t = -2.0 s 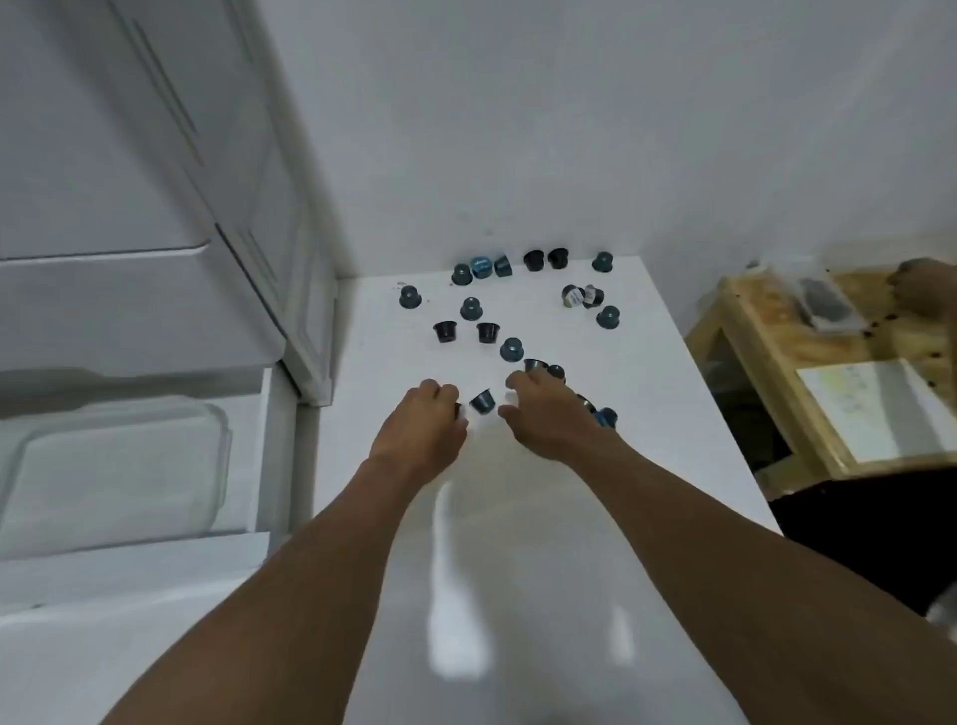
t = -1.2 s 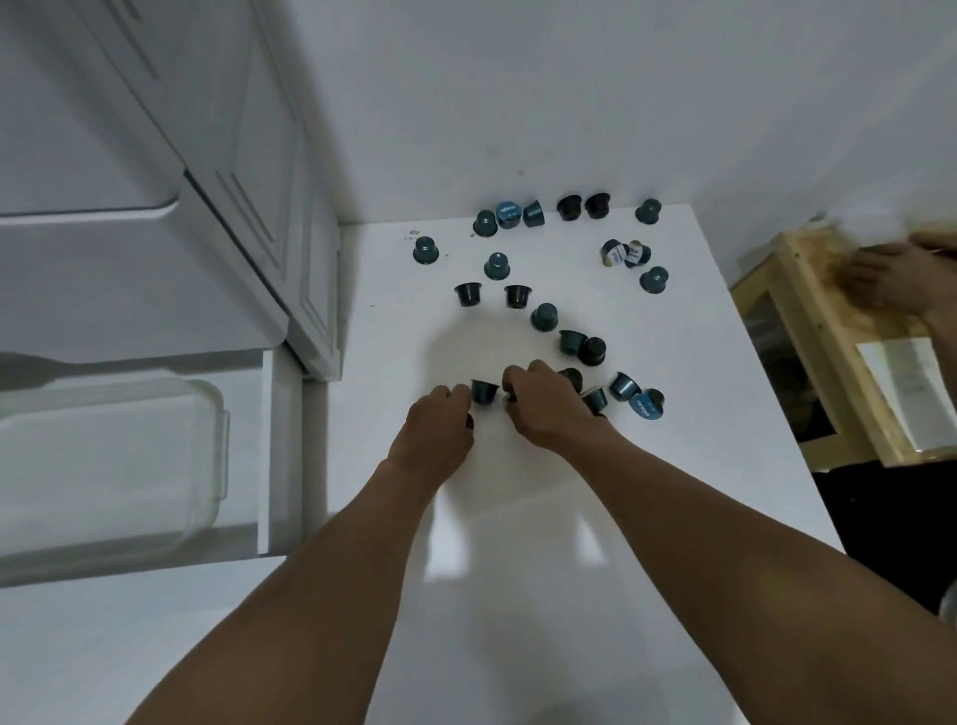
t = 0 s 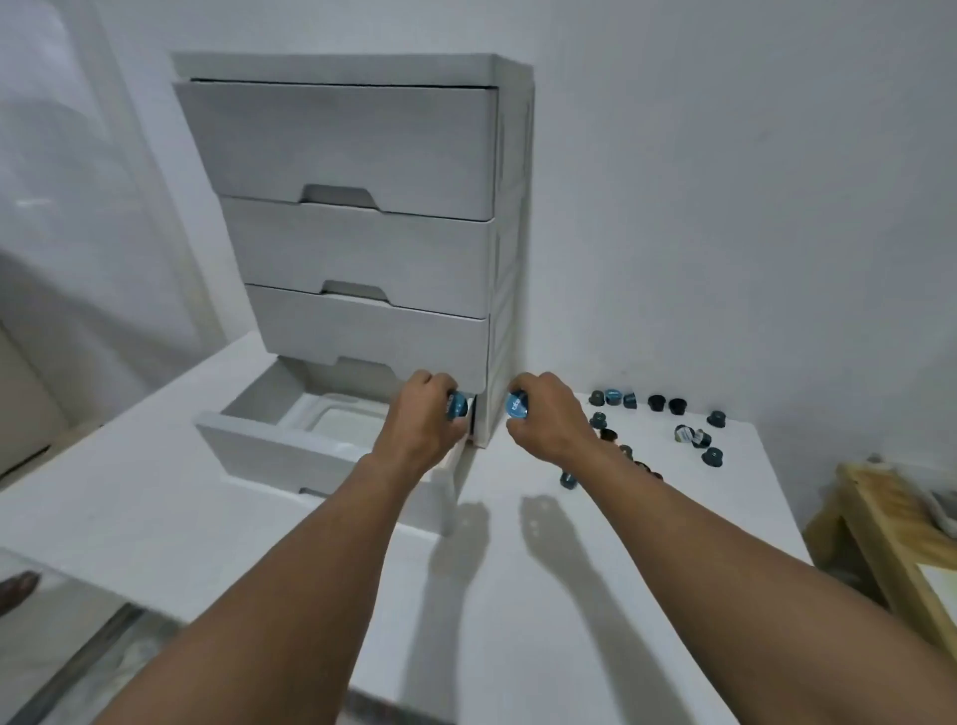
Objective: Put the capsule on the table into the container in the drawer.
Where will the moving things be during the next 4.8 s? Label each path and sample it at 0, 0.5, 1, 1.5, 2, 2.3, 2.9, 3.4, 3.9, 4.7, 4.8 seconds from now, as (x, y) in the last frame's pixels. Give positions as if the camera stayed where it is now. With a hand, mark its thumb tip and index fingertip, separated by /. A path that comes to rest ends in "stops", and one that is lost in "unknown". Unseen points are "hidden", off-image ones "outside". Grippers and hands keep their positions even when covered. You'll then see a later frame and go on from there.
teal capsule with blue lid: (458, 405) (298, 390) (291, 378) (312, 413) (318, 440) (311, 446) (295, 451) stops
teal capsule with blue lid: (516, 405) (366, 389) (338, 380) (339, 425) (339, 440) (329, 447) (308, 451) (316, 450) stops
left hand: (461, 416)/(453, 391) (304, 400)/(306, 373) (292, 388)/(297, 374) (310, 422)/(321, 410) (308, 450)/(328, 437) (314, 442)/(325, 441) (300, 445)/(310, 442) (306, 414)/(313, 410) (299, 378)/(299, 356) (474, 467)/(474, 448) (517, 474)/(517, 458)
right hand: (518, 417)/(512, 392) (358, 398)/(368, 376) (339, 391)/(339, 377) (334, 426)/(340, 418) (338, 448)/(336, 438) (335, 450)/(327, 444) (316, 451)/(312, 452) (336, 428)/(344, 426) (348, 372)/(368, 356) (559, 497)/(582, 482) (604, 508)/(621, 494)

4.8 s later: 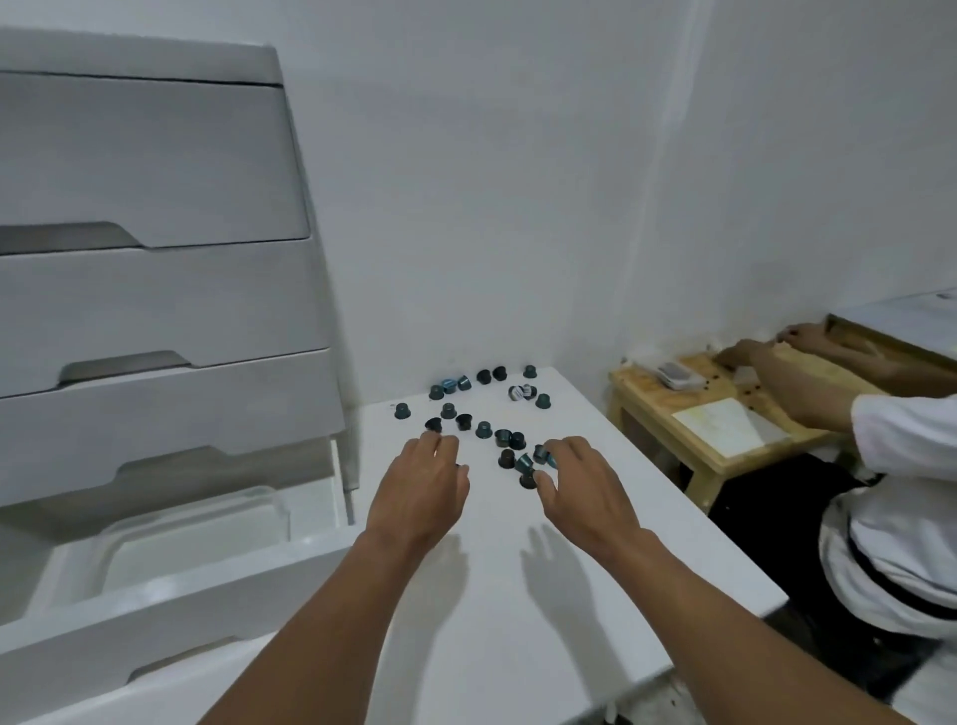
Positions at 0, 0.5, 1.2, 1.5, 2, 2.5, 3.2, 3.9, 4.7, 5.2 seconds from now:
dark capsule with blue lid: (528, 480) (528, 480) (527, 470) (527, 465) (527, 457) (457, 430) (154, 551) (96, 513) (176, 574) (175, 590)
teal capsule with blue lid: (553, 460) (553, 460) (556, 458) (559, 463) (561, 432) (490, 399) (241, 496) (187, 487) (210, 559) (207, 573)
left hand: (456, 482)/(448, 467) (534, 463)/(529, 450) (534, 474)/(532, 471) (514, 478)/(515, 470) (527, 458)/(521, 449) (474, 421)/(450, 414) (172, 558)/(139, 534) (100, 519)/(92, 494) (171, 580)/(184, 561) (167, 579)/(180, 572)
right hand: (544, 469)/(547, 452) (586, 455)/(584, 439) (555, 458)/(552, 457) (566, 463)/(560, 465) (575, 437)/(551, 431) (499, 406)/(477, 385) (242, 512)/(226, 488) (194, 496)/(179, 481) (206, 574)/(205, 556) (209, 571)/(206, 565)

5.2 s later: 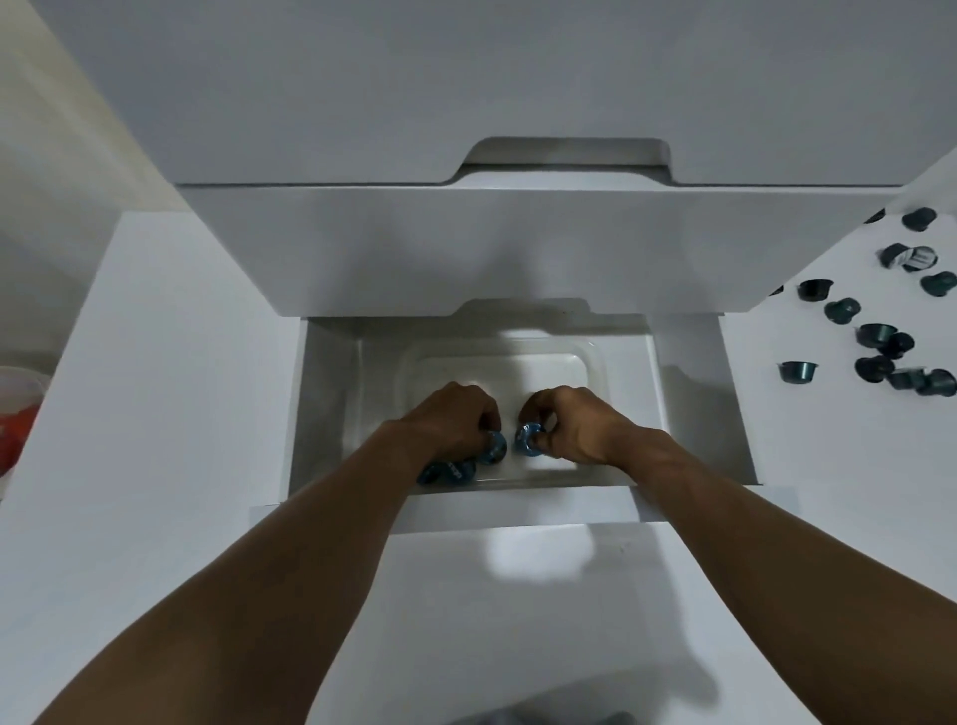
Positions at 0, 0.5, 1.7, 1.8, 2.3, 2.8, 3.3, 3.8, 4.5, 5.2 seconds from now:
dark capsule with blue lid: (495, 445) (493, 465) hidden hidden hidden hidden (495, 466) stops
teal capsule with blue lid: (529, 438) (522, 462) hidden hidden hidden hidden (528, 464) stops
teal capsule with blue lid: (797, 372) (797, 372) (797, 372) (797, 372) (797, 372) hidden hidden hidden (863, 346) outside
dark capsule with blue lid: (873, 368) (873, 368) (873, 368) (873, 368) (873, 368) (873, 368) (873, 368) (851, 366) (874, 341) outside
left hand: (491, 435)/(497, 426) (493, 454)/(498, 448) (687, 510)/(667, 447) (769, 570)/(750, 510) outside outside (951, 353)/(914, 337) (828, 361)/(805, 357) (866, 339)/(838, 337) outside
right hand: (534, 440)/(522, 424) (529, 465)/(519, 453) (875, 513)/(890, 421) outside outside outside outside (888, 364)/(872, 354) (913, 350)/(893, 331) outside

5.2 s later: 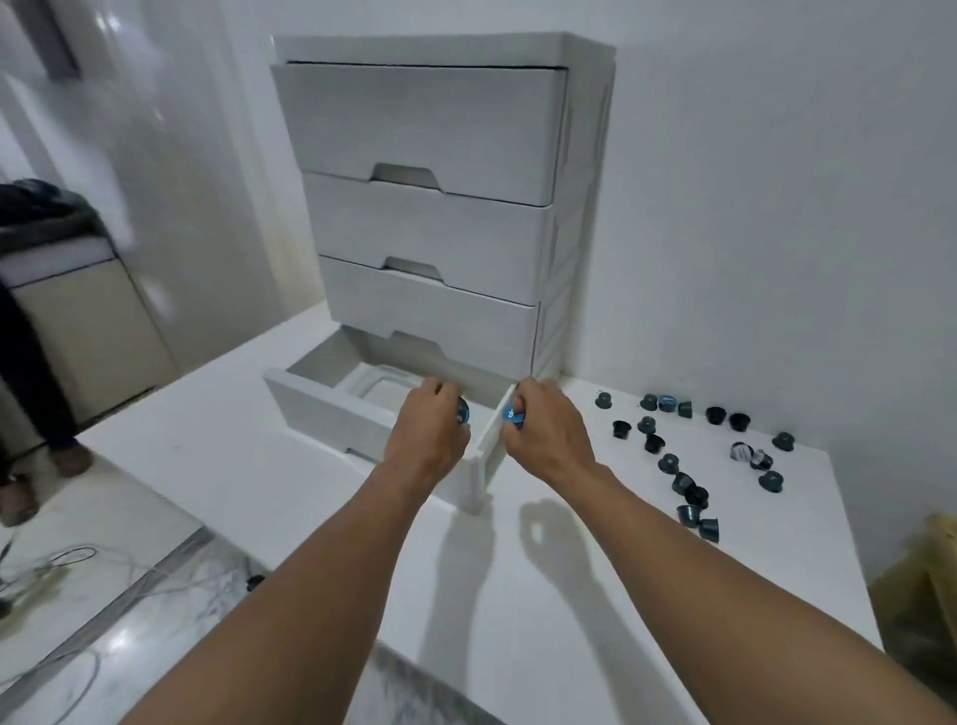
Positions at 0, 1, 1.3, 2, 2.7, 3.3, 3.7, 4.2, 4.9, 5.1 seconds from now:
teal capsule with blue lid: (462, 410) (344, 347) (378, 358) (413, 409) (413, 427) (408, 438) stops
dark capsule with blue lid: (513, 416) (391, 354) (423, 369) (432, 426) (431, 432) (422, 444) stops
left hand: (462, 417)/(458, 400) (350, 359)/(354, 339) (378, 366)/(388, 351) (408, 413)/(424, 405) (413, 422)/(423, 423) (405, 433)/(416, 435) (408, 418)/(419, 417) (399, 354)/(402, 345) (444, 367)/(461, 350) (529, 404)/(537, 394)
right hand: (517, 423)/(520, 412) (383, 361)/(387, 348) (415, 375)/(421, 364) (422, 422)/(431, 419) (431, 426)/(432, 422) (425, 435)/(424, 433) (427, 418)/(432, 420) (444, 375)/(462, 369) (518, 431)/(554, 426) (617, 491)/(658, 490)

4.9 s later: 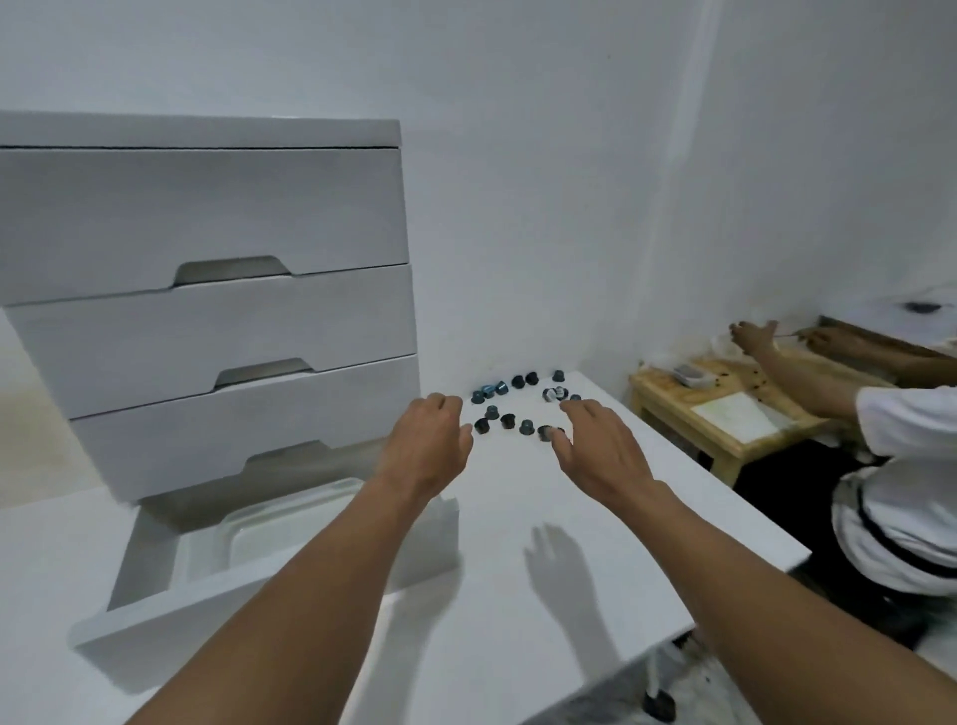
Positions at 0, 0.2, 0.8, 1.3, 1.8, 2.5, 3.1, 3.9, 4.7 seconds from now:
teal capsule with white lid: (565, 449) (565, 449) hidden hidden (568, 448) (562, 451) (549, 410) (407, 467) (218, 513)
teal capsule with blue lid: (581, 446) (581, 446) (581, 446) (581, 446) (581, 445) (584, 444) (584, 399) (457, 435) (271, 475)
left hand: (467, 419)/(456, 401) (542, 407)/(530, 400) (619, 397)/(606, 395) (578, 410)/(575, 413) (565, 441)/(571, 429) (563, 444)/(553, 442) (563, 406)/(545, 390) (437, 465)/(406, 445) (229, 514)/(216, 487)
right hand: (555, 427)/(565, 411) (627, 422)/(635, 409) (661, 401)/(657, 388) (612, 423)/(607, 415) (589, 443)/(576, 436) (586, 447)/(594, 447) (581, 406)/(572, 395) (453, 454)/(443, 436) (279, 490)/(266, 479)

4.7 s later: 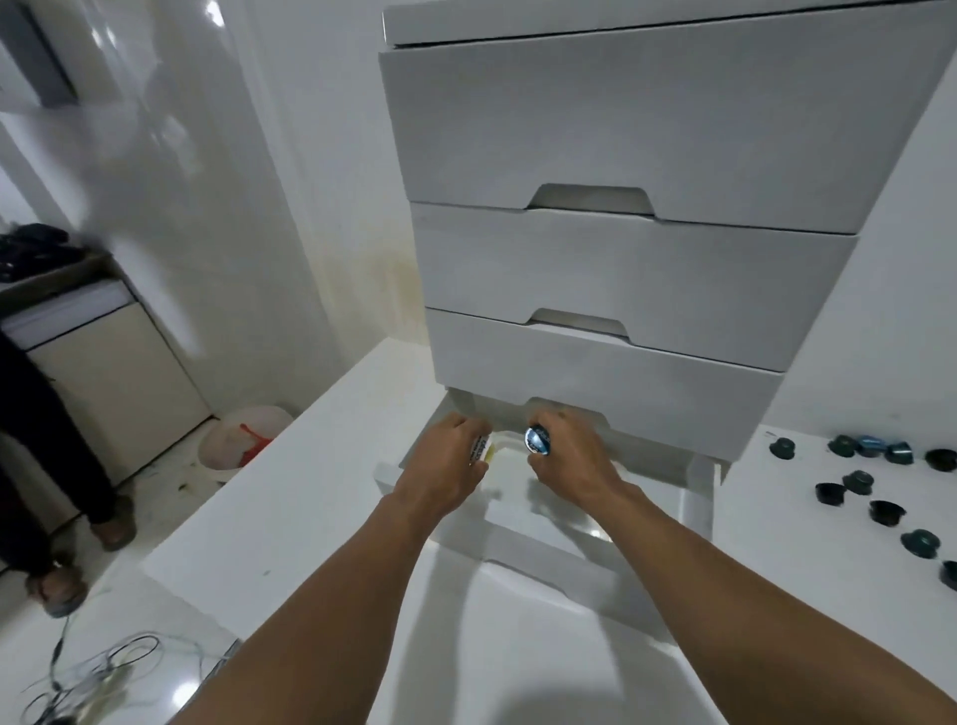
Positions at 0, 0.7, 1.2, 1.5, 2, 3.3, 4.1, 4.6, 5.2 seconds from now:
teal capsule with white lid: (481, 447) (497, 456) (494, 467) (495, 468) (483, 473) hidden (512, 524) hidden hidden
teal capsule with blue lid: (537, 439) (537, 484) (530, 488) (529, 487) (516, 491) (508, 496) stops
left hand: (487, 458)/(489, 424) (498, 477)/(509, 453) (495, 477)/(513, 463) (498, 473)/(513, 465) (488, 475)/(495, 469) (544, 426)/(544, 413) outside outside outside
right hand: (538, 456)/(532, 437) (533, 491)/(534, 472) (522, 487)/(527, 474) (525, 485)/(527, 471) (515, 490)/(518, 480) (582, 451)/(599, 441) outside outside outside

